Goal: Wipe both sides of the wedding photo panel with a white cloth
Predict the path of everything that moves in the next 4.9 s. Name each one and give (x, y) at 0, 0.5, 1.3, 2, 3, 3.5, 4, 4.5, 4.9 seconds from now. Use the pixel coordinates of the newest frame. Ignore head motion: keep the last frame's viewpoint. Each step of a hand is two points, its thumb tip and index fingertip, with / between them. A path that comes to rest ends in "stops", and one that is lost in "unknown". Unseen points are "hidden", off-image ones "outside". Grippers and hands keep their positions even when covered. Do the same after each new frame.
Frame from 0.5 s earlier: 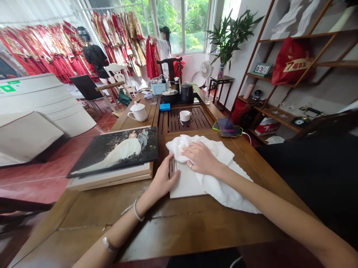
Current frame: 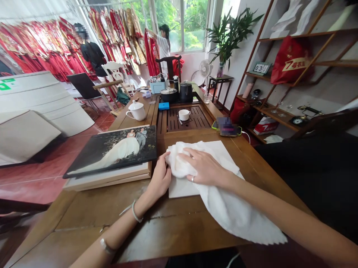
white cloth: (215, 190) (208, 184) (234, 203) (230, 187) (225, 200) (233, 200) (223, 178) (255, 202) (252, 199)
left hand: (170, 168)/(171, 153) (171, 165)/(171, 149) (177, 169)/(181, 160) (177, 170)/(180, 158) (168, 171)/(173, 162) (171, 168)/(175, 159) (172, 168)/(173, 156) stops
right hand: (187, 175)/(180, 160) (177, 162)/(176, 153) (215, 210)/(198, 200) (206, 155)/(201, 149) (189, 188)/(181, 181) (203, 174)/(193, 171) (200, 150)/(195, 149) (236, 181)/(222, 176) (226, 167)/(217, 164)

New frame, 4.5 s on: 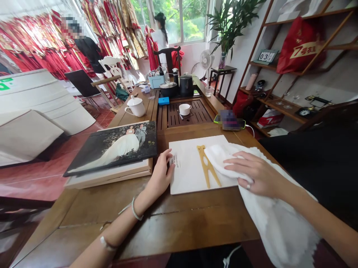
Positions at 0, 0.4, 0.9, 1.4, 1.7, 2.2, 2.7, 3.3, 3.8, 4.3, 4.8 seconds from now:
white cloth: (260, 197) (256, 194) (218, 180) (221, 173) (213, 169) (216, 181) (206, 166) (212, 173) (197, 152) (210, 186) (202, 155)
left hand: (173, 165)/(173, 152) (173, 164)/(174, 152) (173, 164)/(174, 151) (173, 164)/(174, 153) (166, 168)/(173, 158) (175, 163)/(179, 159) (176, 168)/(179, 160) (171, 165)/(176, 160) (171, 163)/(171, 154) (175, 164)/(178, 159) (173, 161)/(173, 152)
right hand: (240, 176)/(224, 172) (229, 163)/(220, 159) (187, 162)/(182, 145) (201, 157)/(189, 146) (194, 163)/(182, 161) (216, 180)/(202, 182) (192, 156)/(182, 143) (203, 173)/(193, 166) (180, 159)/(173, 152) (207, 192)/(192, 186) (188, 156)/(180, 150)

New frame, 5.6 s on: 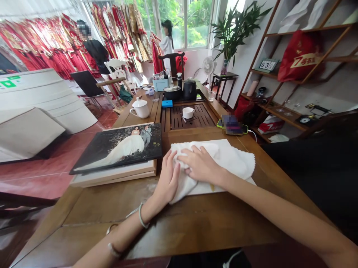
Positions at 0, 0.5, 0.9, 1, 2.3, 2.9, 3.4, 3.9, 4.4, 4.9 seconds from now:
white cloth: (208, 165) (227, 155) (245, 180) (249, 191) (222, 193) (237, 161) (207, 157) (222, 190) (244, 172) (246, 171)
left hand: (178, 164)/(177, 153) (179, 165)/(181, 156) (179, 165)/(180, 156) (178, 164)/(179, 156) (181, 166)/(181, 159) (181, 167)/(179, 156) (175, 161)/(171, 151) (175, 161)/(174, 153) stops
right hand: (186, 167)/(181, 161) (213, 149)/(207, 142) (236, 176)/(225, 166) (237, 189)/(224, 180) (224, 203)/(207, 196) (222, 153)/(217, 147) (185, 158)/(180, 154) (211, 199)/(200, 191) (229, 162)/(223, 155) (228, 165)/(223, 159)

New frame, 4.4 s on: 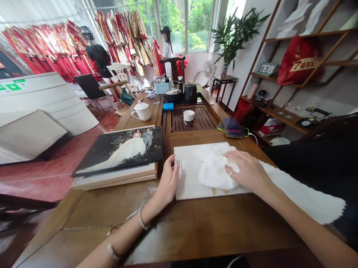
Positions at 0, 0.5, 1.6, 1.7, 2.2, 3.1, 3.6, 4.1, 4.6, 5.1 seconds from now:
white cloth: (246, 175) (248, 174) (212, 162) (208, 171) (205, 175) (222, 175) (207, 165) (214, 180) (203, 171) (201, 163)
right hand: (230, 165)/(225, 158) (229, 168)/(224, 162) (191, 166)/(187, 163) (189, 177)/(184, 172) (190, 174)/(183, 171) (208, 172)/(203, 167) (187, 170)/(183, 165) (204, 185)/(201, 182) (185, 178)/(180, 171) (204, 158)/(200, 148)

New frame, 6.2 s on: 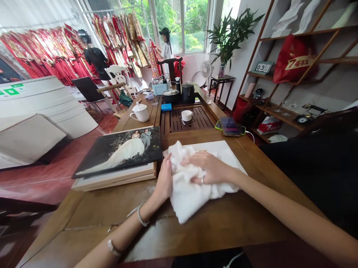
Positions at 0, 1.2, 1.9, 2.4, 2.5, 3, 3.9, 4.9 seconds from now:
white cloth: (196, 179) (191, 163) (238, 169) (236, 193) (225, 192) (205, 198) (205, 194) (204, 158)
right hand: (192, 180)/(182, 167) (186, 159)/(180, 157) (235, 161)/(225, 153) (238, 188)/(218, 180) (217, 184)/(202, 178) (191, 190)/(181, 188) (195, 189)/(183, 185) (196, 149)/(189, 147)

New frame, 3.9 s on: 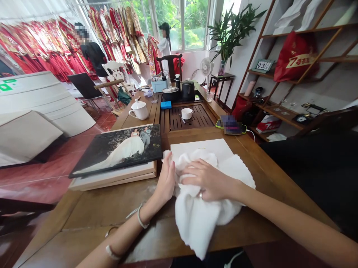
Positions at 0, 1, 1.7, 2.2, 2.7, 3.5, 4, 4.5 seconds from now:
white cloth: (206, 194) (204, 156) (215, 150) (207, 168) (193, 149) (211, 160) (191, 149) (193, 162)
right hand: (196, 188)/(184, 184) (196, 148)/(189, 146) (202, 143)/(200, 141) (193, 163)/(181, 157) (207, 133)/(199, 120) (210, 172)/(206, 156) (184, 153)/(179, 143) (187, 176)/(183, 168)

